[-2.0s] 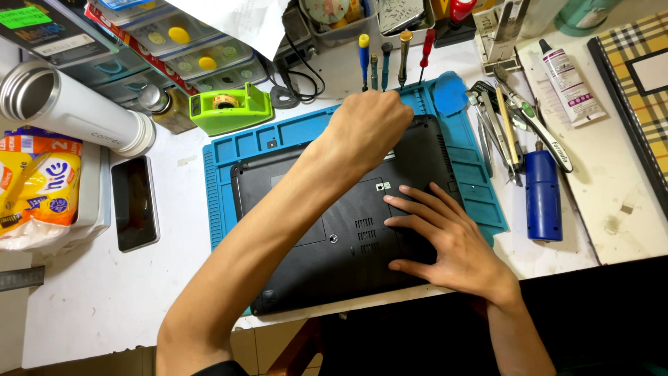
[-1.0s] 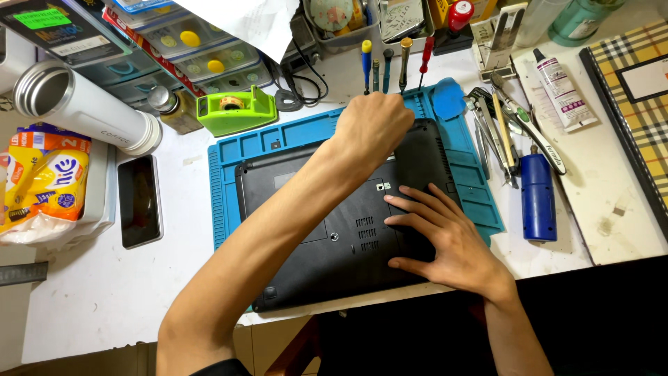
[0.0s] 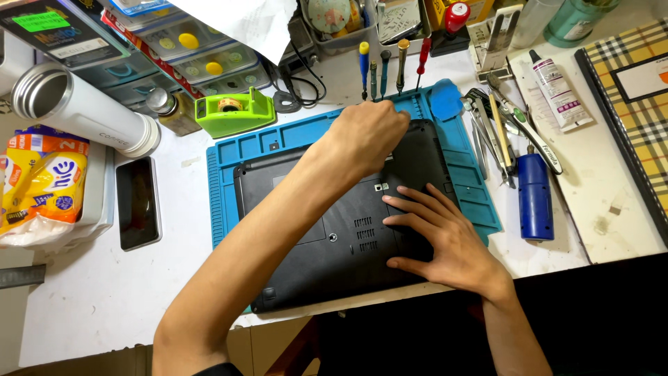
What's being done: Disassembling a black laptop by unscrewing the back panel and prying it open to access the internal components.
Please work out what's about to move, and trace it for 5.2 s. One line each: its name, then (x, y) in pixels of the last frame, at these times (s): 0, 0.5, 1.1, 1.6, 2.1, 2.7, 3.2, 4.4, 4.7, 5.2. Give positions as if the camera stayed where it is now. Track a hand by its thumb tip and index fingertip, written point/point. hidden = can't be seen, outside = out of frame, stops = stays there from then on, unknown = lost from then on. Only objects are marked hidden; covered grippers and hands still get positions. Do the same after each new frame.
left hand: (373, 137)/(387, 131) (376, 122)/(378, 128) (363, 131)/(375, 128) (378, 117)/(388, 118) (366, 137)/(378, 127) (380, 124)/(392, 120) (369, 134)/(383, 130) (387, 123)/(392, 125) (379, 129)/(383, 133) (377, 129)/(379, 129)

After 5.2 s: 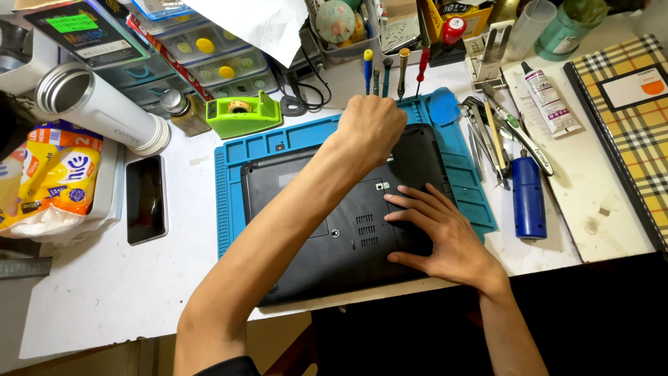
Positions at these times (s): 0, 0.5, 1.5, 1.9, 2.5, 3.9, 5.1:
left hand: (376, 133)/(379, 133) (382, 131)/(384, 133) (376, 135)/(379, 134) (373, 134)/(377, 134) (376, 136)/(379, 137) (361, 141)/(348, 136) (375, 130)/(378, 135)

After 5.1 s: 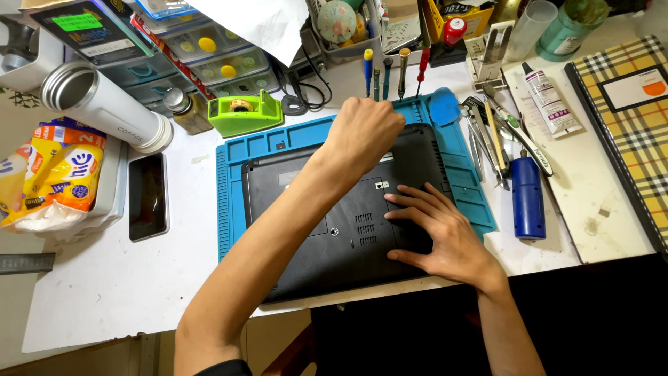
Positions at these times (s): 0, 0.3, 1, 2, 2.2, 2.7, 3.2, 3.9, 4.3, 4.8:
small silver screwdriver: hidden hidden hidden (379, 202) (377, 203) (387, 214) (377, 174) (415, 126) hidden hidden
left hand: (376, 129)/(379, 134) (376, 132)/(379, 133) (361, 128)/(369, 127) (373, 206)/(374, 198) (370, 206)/(371, 198) (381, 218)/(383, 210) (369, 175)/(367, 176) (408, 120)/(407, 117) (435, 110)/(436, 110) (443, 104)/(439, 113)
right hand: (383, 257)/(386, 220) (382, 256)/(387, 220) (384, 256)/(387, 219) (399, 223)/(402, 217) (407, 216)/(407, 212) (405, 219)/(403, 213) (418, 217)/(417, 202) (419, 245)/(425, 209) (425, 243)/(429, 211) (427, 244)/(431, 210)

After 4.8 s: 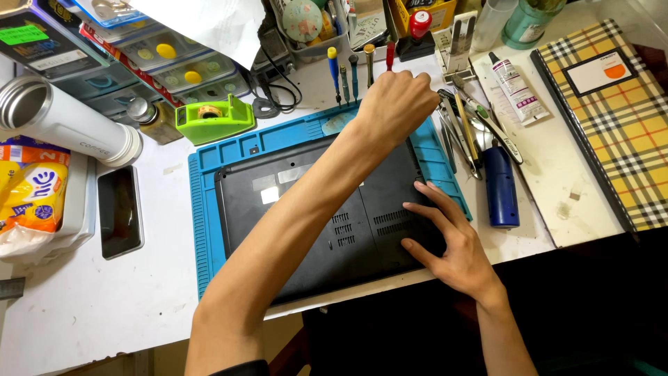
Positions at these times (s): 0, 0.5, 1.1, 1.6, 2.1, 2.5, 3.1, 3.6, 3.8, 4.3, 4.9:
left hand: (415, 97)/(411, 107) (401, 101)/(408, 110) (391, 105)/(404, 99) (393, 99)/(404, 102) (399, 96)/(408, 102) (390, 97)/(403, 102) (391, 101)/(407, 99) (402, 97)/(413, 100) (403, 98)/(412, 103) (387, 99)/(397, 104) (390, 99)/(406, 100)

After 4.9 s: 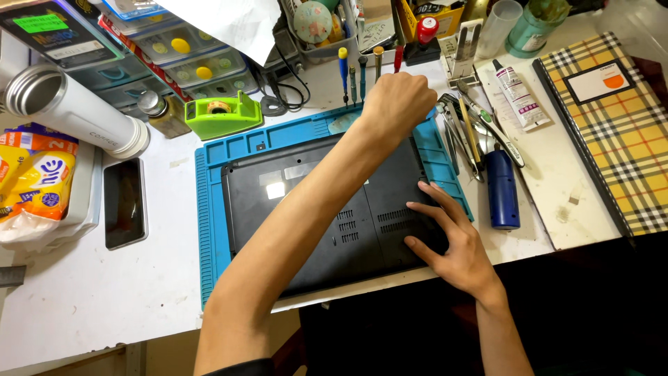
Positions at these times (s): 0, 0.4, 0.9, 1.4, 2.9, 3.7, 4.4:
left hand: (396, 102)/(411, 103) (395, 101)/(409, 105) (397, 102)/(416, 100) (396, 106)/(416, 103) (379, 105)/(393, 104) (390, 214)/(389, 205) (398, 222)/(396, 213)
right hand: (403, 238)/(407, 205) (403, 237)/(406, 205) (403, 236)/(406, 204) (404, 235)/(406, 205) (410, 238)/(414, 200) (428, 217)/(426, 215) (416, 228)/(421, 208)

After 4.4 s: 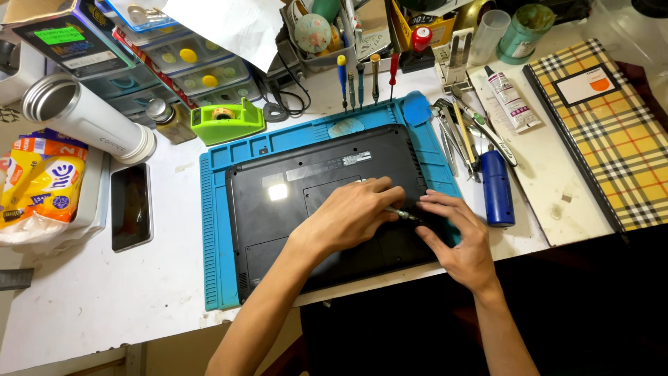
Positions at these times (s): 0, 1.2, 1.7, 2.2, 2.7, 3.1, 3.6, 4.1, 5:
left hand: (396, 218)/(395, 210) (419, 150)/(422, 159) (425, 147)/(430, 153) (428, 149)/(431, 161) (436, 146)/(433, 160) (425, 146)/(424, 155) (427, 148)/(434, 155) (430, 152)/(437, 155) (417, 146)/(422, 156)
right hand: (414, 225)/(419, 206) (417, 220)/(428, 193) stops

